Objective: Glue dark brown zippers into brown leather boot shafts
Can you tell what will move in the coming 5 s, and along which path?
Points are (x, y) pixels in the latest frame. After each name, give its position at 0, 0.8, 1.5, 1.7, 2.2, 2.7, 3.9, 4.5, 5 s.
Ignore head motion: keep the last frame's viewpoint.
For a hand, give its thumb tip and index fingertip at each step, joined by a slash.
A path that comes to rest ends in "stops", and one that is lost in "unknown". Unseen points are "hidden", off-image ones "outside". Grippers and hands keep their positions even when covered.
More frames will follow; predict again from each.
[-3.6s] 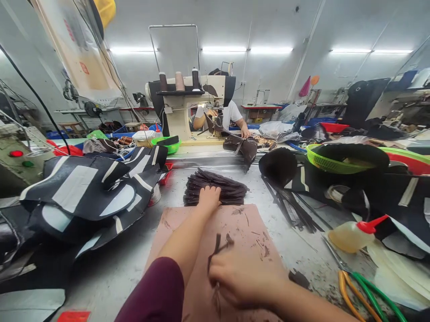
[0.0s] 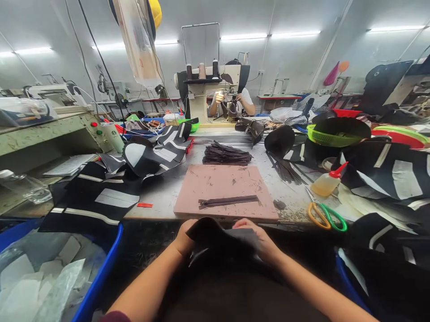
dark brown zipper: (228, 201) (228, 201) (218, 203) (218, 205) (221, 206) (219, 201) (227, 203) stops
brown leather boot shaft: (218, 240) (218, 219) (224, 209) (224, 207) (223, 208) (223, 206) (226, 199) (228, 189) (232, 194)
right hand: (240, 232)/(233, 236) (227, 224)/(227, 217) (218, 202)/(223, 206) (218, 204)/(223, 208) (218, 205)/(224, 209) (217, 201)/(222, 206) (230, 198)/(234, 201) (241, 185)/(243, 182) (243, 189)/(245, 185)

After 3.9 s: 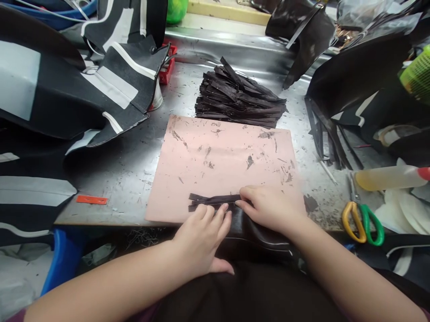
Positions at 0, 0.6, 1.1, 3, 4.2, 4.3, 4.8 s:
dark brown zipper: (232, 199) (235, 197) (235, 196) (295, 192) hidden hidden hidden
brown leather boot shaft: (245, 231) (250, 220) (254, 223) (269, 245) (293, 246) (291, 244) (309, 249)
yellow and green scissors: (359, 215) (359, 215) (359, 215) (359, 215) (327, 251) (324, 249) (337, 212)
left hand: (234, 272)/(230, 213) (241, 265)/(236, 216) (235, 231)/(242, 214) unknown
right hand: (240, 200)/(246, 206) (273, 193)/(270, 177) (271, 196)/(270, 181) (309, 213)/(293, 205) (340, 260)/(307, 231) (338, 256)/(302, 231) (346, 217)/(348, 206)

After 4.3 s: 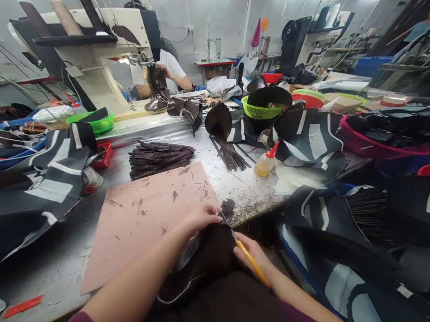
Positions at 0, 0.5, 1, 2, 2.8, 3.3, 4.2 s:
brown leather boot shaft: (205, 255) (204, 252) (195, 255) (192, 267) (134, 230) (144, 218) (160, 226)
yellow and green scissors: (242, 246) (257, 208) (263, 202) stops
left hand: (224, 220)/(217, 218) (221, 215)/(217, 216) (205, 218)/(201, 218) (203, 232)/(204, 230) (38, 214)/(47, 202) (119, 276)/(126, 274) (124, 221)/(127, 216)
right hand: (233, 246)/(225, 239) (255, 210)/(257, 201) (199, 194)/(194, 192) (239, 207)/(238, 214) (140, 154)/(161, 158) (188, 229)/(189, 226) (141, 255)/(146, 253)

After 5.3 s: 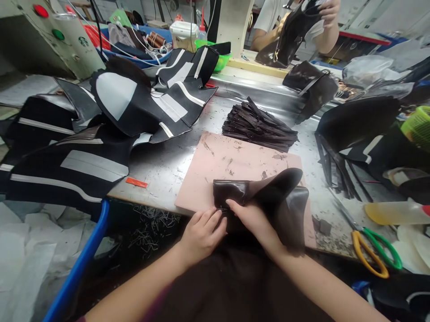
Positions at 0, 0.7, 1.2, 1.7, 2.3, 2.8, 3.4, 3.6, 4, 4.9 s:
dark brown zipper: hidden (237, 209) (239, 205) (241, 205) (242, 205) (230, 208) (260, 205) (265, 205) (235, 206) (238, 204)
brown leather boot shaft: (259, 201) (263, 201) (259, 199) (259, 198) (257, 197) (257, 196) (263, 194) (261, 193) (259, 194) (258, 190)
left hand: (224, 230)/(226, 220) (225, 228)/(227, 217) (234, 230)/(233, 216) (241, 234)/(243, 215) (237, 229)/(251, 216) (252, 223)/(255, 212) (253, 222)/(258, 211) (254, 223)/(262, 210) (267, 227)/(271, 210) (275, 232)/(281, 207)
right hand: (227, 199)/(229, 205) (246, 199)/(246, 196) unknown

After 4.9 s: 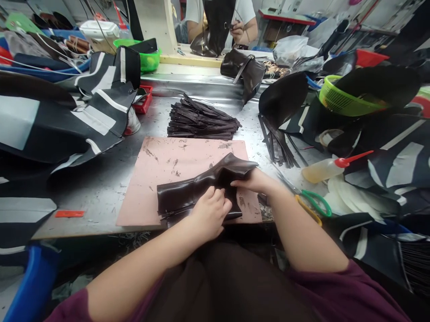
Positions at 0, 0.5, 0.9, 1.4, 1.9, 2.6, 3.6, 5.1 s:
dark brown zipper: (185, 210) (186, 208) (190, 208) (196, 207) (197, 209) stops
thin marking pen: hidden hidden (275, 163) (265, 165) (222, 200) (198, 208) (197, 210) (201, 207)
left hand: (224, 227)/(226, 201) (224, 225)/(225, 201) (217, 224)/(218, 205) (188, 233)/(193, 224) (189, 232)/(190, 218) (189, 231)/(190, 218) (189, 231)/(191, 218) (190, 229)/(196, 216)
right hand: (231, 182)/(227, 164) (232, 183)/(229, 168) (270, 167)/(271, 163) (272, 169)/(267, 167) (217, 196)/(213, 199) (191, 206)/(193, 212) (191, 208)/(194, 215) (196, 204)/(199, 212)

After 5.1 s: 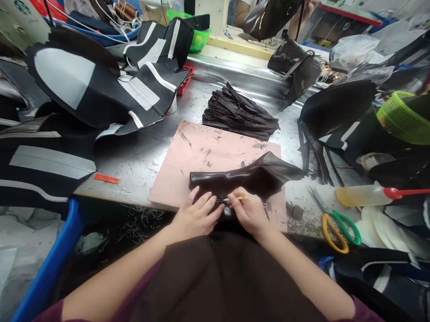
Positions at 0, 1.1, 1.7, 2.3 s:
brown leather boot shaft: (241, 183) (241, 184) (241, 184) (237, 192)
thin marking pen: (234, 199) (235, 200) (235, 199) (302, 203)
left hand: (217, 217)/(224, 206) (216, 217)/(223, 207) (216, 217)/(223, 207) (201, 201)/(198, 190)
right hand: (231, 195)/(230, 203) (231, 196)/(229, 203) (231, 196)/(230, 203) (311, 185)/(295, 193)

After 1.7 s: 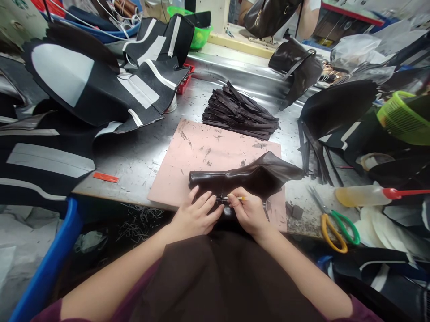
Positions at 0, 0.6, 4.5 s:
dark brown zipper: (222, 200) (222, 199) (237, 264)
brown leather boot shaft: (241, 183) (237, 191) (226, 239)
thin marking pen: (234, 199) (302, 203) hidden
left hand: (216, 217)/(223, 207) (201, 201)/(197, 190) unknown
right hand: (231, 195)/(230, 203) (311, 185)/(296, 193) (295, 230)/(287, 235)

